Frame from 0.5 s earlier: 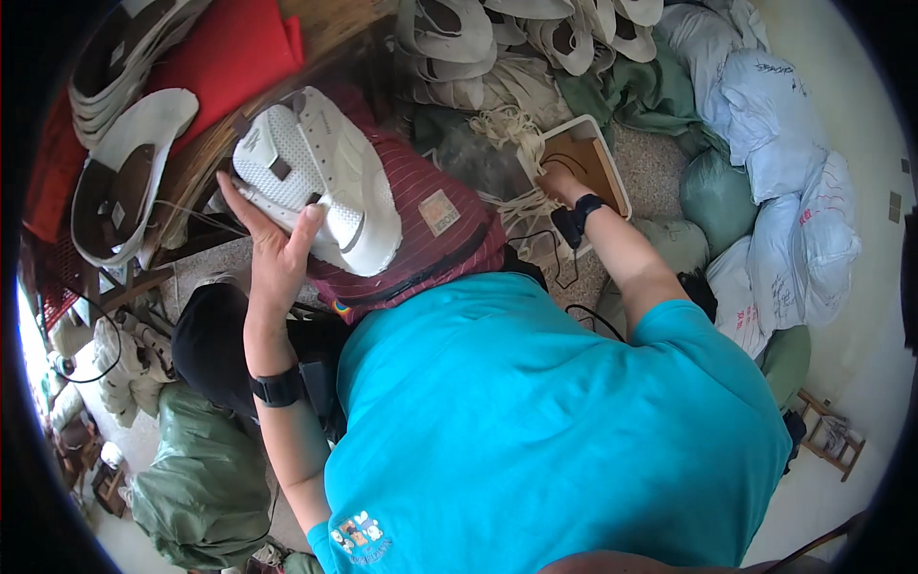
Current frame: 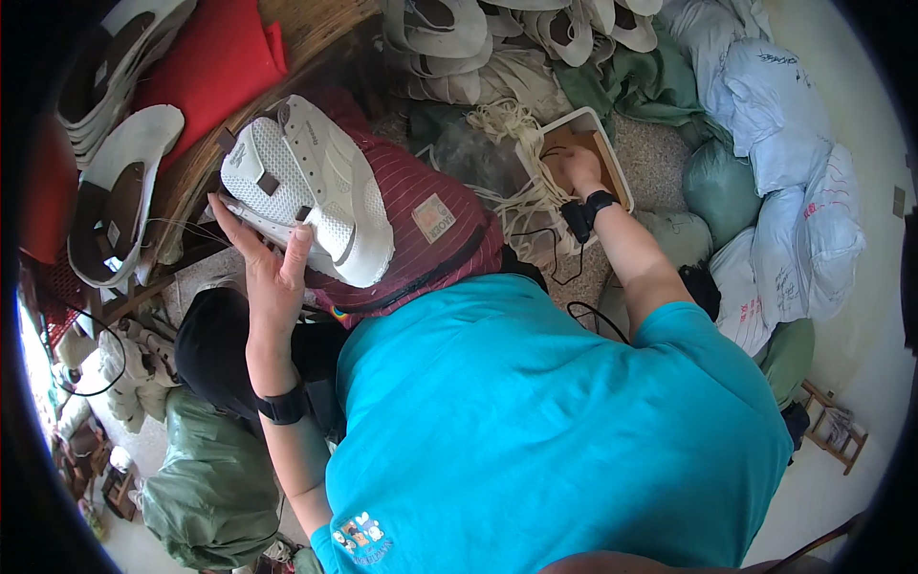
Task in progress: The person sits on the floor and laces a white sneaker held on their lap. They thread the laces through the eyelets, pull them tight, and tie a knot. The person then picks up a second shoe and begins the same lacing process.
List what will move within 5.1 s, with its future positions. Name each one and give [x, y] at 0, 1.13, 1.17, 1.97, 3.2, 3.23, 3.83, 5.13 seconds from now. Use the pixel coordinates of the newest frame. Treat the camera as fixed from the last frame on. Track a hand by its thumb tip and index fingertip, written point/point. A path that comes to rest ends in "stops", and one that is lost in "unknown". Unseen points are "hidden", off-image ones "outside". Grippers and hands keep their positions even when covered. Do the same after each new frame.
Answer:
white sneaker upper: [313, 189] [288, 190] [288, 190] [288, 190] [306, 194] [306, 193] [308, 185] [310, 195]
white shoelace: hidden [437, 146] [431, 178] [449, 96] [347, 196] [348, 195] [324, 191] [264, 254]
left hand: [304, 223]/[217, 194] [321, 257]/[277, 173] [347, 260]/[317, 166] [314, 293]/[346, 282] [312, 233]/[313, 206] [313, 234]/[315, 206] [307, 225]/[303, 218] [162, 436]/[160, 428]
right hand: [561, 154]/[560, 154] [446, 151]/[441, 152] [446, 170]/[439, 169] outside [338, 202]/[339, 193] [339, 205]/[341, 195] [318, 210]/[320, 195] [404, 171]/[406, 160]

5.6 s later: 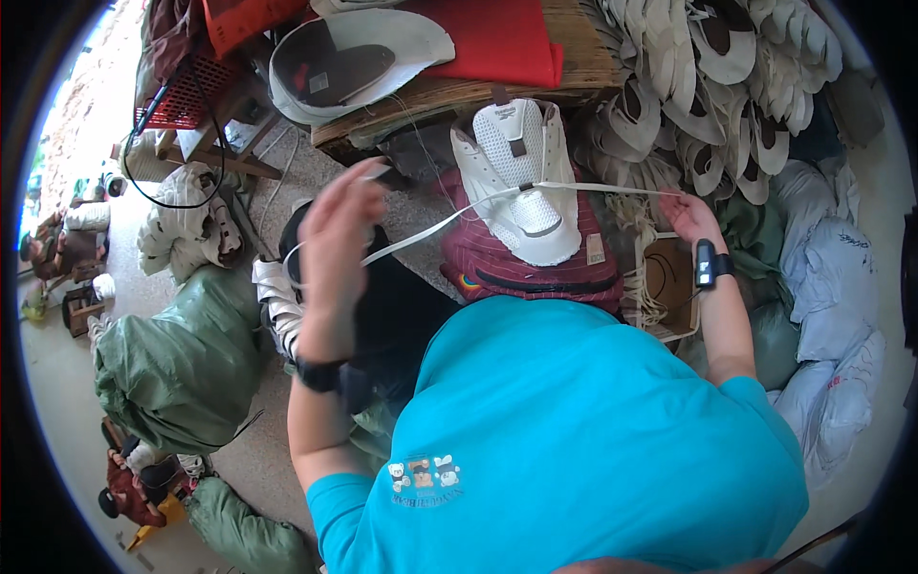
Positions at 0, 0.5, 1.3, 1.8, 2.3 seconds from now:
white shoelace: [495, 194] [536, 185] [520, 188] [519, 186] [509, 185]
left hand: [361, 186]/[369, 164] [496, 199]/[494, 215] [491, 197]/[498, 166] [500, 189]/[490, 182] [499, 123]/[501, 142]
right hand: [676, 198]/[667, 186] [691, 234]/[686, 236] [560, 182]/[571, 188] [556, 188]/[558, 167] [564, 180]/[557, 156]

